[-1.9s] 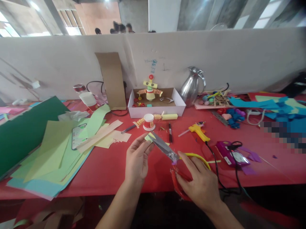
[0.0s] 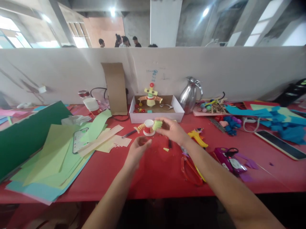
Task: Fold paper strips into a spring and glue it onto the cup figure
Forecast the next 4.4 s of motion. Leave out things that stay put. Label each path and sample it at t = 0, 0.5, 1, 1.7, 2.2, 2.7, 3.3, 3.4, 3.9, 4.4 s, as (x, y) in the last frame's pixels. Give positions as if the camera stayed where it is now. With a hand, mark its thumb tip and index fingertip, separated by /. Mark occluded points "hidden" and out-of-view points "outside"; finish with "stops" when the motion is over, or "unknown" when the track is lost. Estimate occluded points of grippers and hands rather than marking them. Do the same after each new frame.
folded green paper spring: (157, 125) (149, 120) (151, 120) (151, 120) (151, 120) (151, 120) (150, 126) (153, 137) (152, 142) (153, 142)
yellow hot glue gun: (197, 136) (197, 136) (197, 136) (197, 136) (197, 133) (195, 132) (206, 108) (193, 109) (164, 116) (161, 115)
left hand: (150, 138)/(147, 137) (148, 132)/(145, 129) (145, 136)/(143, 135) (127, 124)/(127, 118) (146, 138)/(146, 141) (144, 122)/(147, 116) (149, 127)/(152, 120) (151, 138)/(156, 131) (149, 144)/(155, 137) (148, 144)/(154, 138)
right hand: (156, 129)/(154, 119) (150, 123)/(147, 116) (153, 124)/(149, 117) (161, 123)/(158, 114) (198, 138)/(194, 136) (194, 138)/(196, 133) (200, 113)/(200, 112) (188, 112)/(185, 115) (159, 117)/(161, 122) (158, 117)/(162, 123)

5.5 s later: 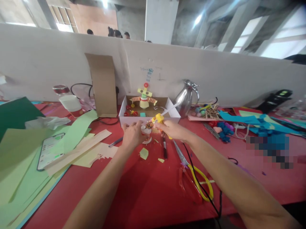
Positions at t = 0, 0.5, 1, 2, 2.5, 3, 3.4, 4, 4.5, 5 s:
folded green paper spring: (144, 153) (144, 153) (144, 153) (144, 153) (144, 153) (144, 153) (153, 151) (152, 122) (146, 126) (146, 127)
yellow hot glue gun: (159, 120) (160, 119) (158, 119) (159, 119) (160, 119) (196, 133) (191, 139) stops
left hand: (148, 135)/(143, 124) (148, 134)/(142, 123) (147, 135)/(142, 123) (147, 136)/(142, 122) (147, 136)/(143, 120) (147, 150)/(144, 141) (152, 152)/(147, 141) (142, 146)/(139, 145) (143, 148)/(142, 141) (143, 150)/(144, 144)
right hand: (154, 124)/(159, 131) (155, 123)/(162, 131) (154, 123)/(161, 131) (155, 123)/(164, 131) (157, 123)/(162, 131) (194, 136)/(198, 134) (167, 149)/(162, 135) (152, 123)/(151, 116) (147, 127)/(146, 121) (147, 128)/(145, 123)

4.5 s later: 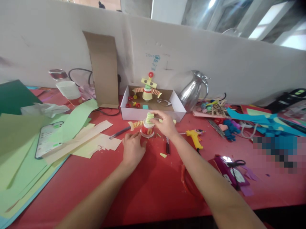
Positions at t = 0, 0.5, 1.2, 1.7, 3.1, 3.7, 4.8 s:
left hand: (145, 141)/(143, 135) (145, 144)/(145, 137) (145, 144)/(145, 137) (141, 134)/(144, 131) (144, 145)/(152, 144) (142, 145)/(150, 143) (149, 127)/(146, 109)
right hand: (151, 120)/(150, 113) (150, 121)/(148, 116) (153, 123)/(150, 113) (159, 117)/(154, 110) (157, 123)/(146, 125) (173, 126)/(163, 122) (180, 130)/(172, 126)

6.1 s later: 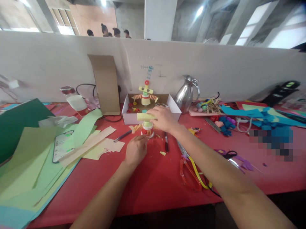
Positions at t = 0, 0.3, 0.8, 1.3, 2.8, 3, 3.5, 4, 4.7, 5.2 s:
left hand: (145, 142)/(150, 138) (146, 143)/(151, 138) (146, 143)/(151, 141) (146, 143)/(151, 141) (142, 119)/(144, 114) (141, 118)/(144, 112) (142, 116)/(145, 112) (143, 123)/(146, 112) (141, 120)/(142, 113) (141, 123)/(141, 110)
right hand: (151, 119)/(146, 114) (152, 116)/(147, 111) (152, 120)/(147, 116) (153, 120)/(148, 114) (154, 123)/(151, 112) (155, 123)/(153, 111) (154, 120)/(152, 110) (153, 121)/(151, 114) (156, 119)/(153, 112) (155, 121)/(153, 111)

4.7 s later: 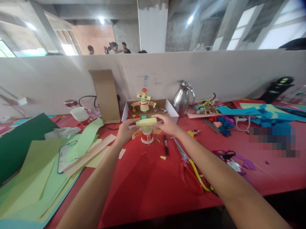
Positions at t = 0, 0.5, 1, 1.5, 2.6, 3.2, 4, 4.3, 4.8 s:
left hand: (140, 126)/(141, 119) (141, 129)/(140, 117) (140, 127)/(141, 118) (140, 129)/(142, 125) (140, 129)/(142, 118) (140, 129)/(140, 117) (136, 120)/(137, 114) (139, 126)/(141, 123) (139, 129)/(141, 127)
right hand: (154, 125)/(151, 117) (154, 126)/(151, 117) (153, 125)/(151, 118) (153, 128)/(151, 124) (154, 124)/(151, 120) (155, 124)/(150, 119) (154, 118)/(152, 112) (156, 125)/(151, 120) (155, 128)/(151, 124)

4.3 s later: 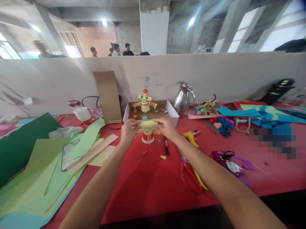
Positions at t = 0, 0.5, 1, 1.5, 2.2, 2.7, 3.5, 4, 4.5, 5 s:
pale yellow paper tube: (148, 125) (148, 127) (148, 127) (141, 116) (131, 132) (152, 149) (152, 159) (150, 161) stops
left hand: (140, 126)/(142, 123) (140, 129)/(142, 127) (140, 130)/(142, 126) (137, 122)/(134, 116) (129, 140)/(129, 136) (144, 153)/(145, 147) (147, 162)/(145, 155) (147, 163)/(145, 156) (146, 162)/(147, 157) (144, 162)/(145, 156)
right hand: (156, 125)/(152, 121) (156, 128)/(152, 124) (156, 128)/(152, 124) (170, 123)/(166, 117) (192, 142)/(194, 139) (156, 157)/(156, 147) (156, 155)/(154, 155) (156, 157)/(157, 157) (155, 158)/(155, 156) (155, 159)/(153, 158)

